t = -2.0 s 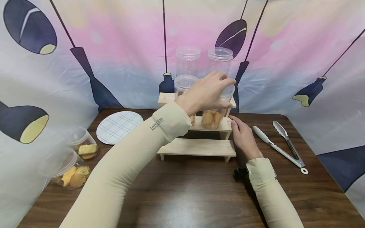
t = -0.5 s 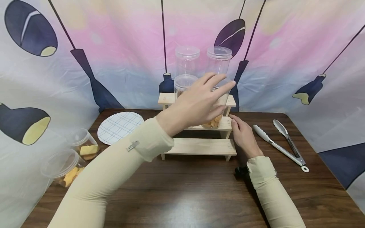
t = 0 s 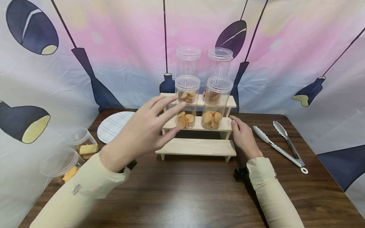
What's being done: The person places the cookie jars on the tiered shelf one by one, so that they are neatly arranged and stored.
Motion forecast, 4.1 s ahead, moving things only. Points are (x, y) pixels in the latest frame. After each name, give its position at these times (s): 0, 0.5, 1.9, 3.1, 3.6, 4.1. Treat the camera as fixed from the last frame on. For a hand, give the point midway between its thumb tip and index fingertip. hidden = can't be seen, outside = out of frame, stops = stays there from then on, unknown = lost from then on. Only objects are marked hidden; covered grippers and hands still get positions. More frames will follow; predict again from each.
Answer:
short wide clear jar of mixed cookies: (63, 167) hidden (75, 168) (73, 169) (92, 156) (127, 147)
left hand: (178, 116) (115, 139) (71, 157) (72, 160) (90, 150) (129, 142)

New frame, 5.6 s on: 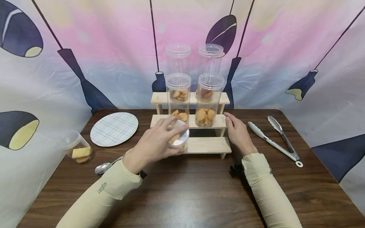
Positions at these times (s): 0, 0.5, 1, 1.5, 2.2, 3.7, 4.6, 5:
left hand: (181, 139) (183, 138) (182, 138) (183, 137) (127, 126) (79, 137) stops

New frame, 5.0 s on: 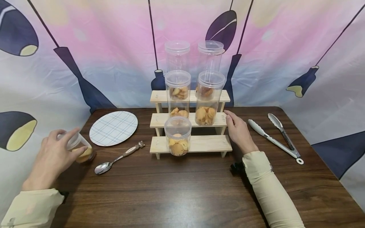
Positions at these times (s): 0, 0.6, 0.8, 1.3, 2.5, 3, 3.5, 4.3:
small clear jar with yellow wafer: (79, 148) (96, 146) (107, 150) (135, 154) (192, 159) (210, 141) (211, 137) (210, 137)
left hand: (76, 138) (98, 137) (108, 141) (137, 151) (195, 162) (214, 145) (216, 139) (216, 134)

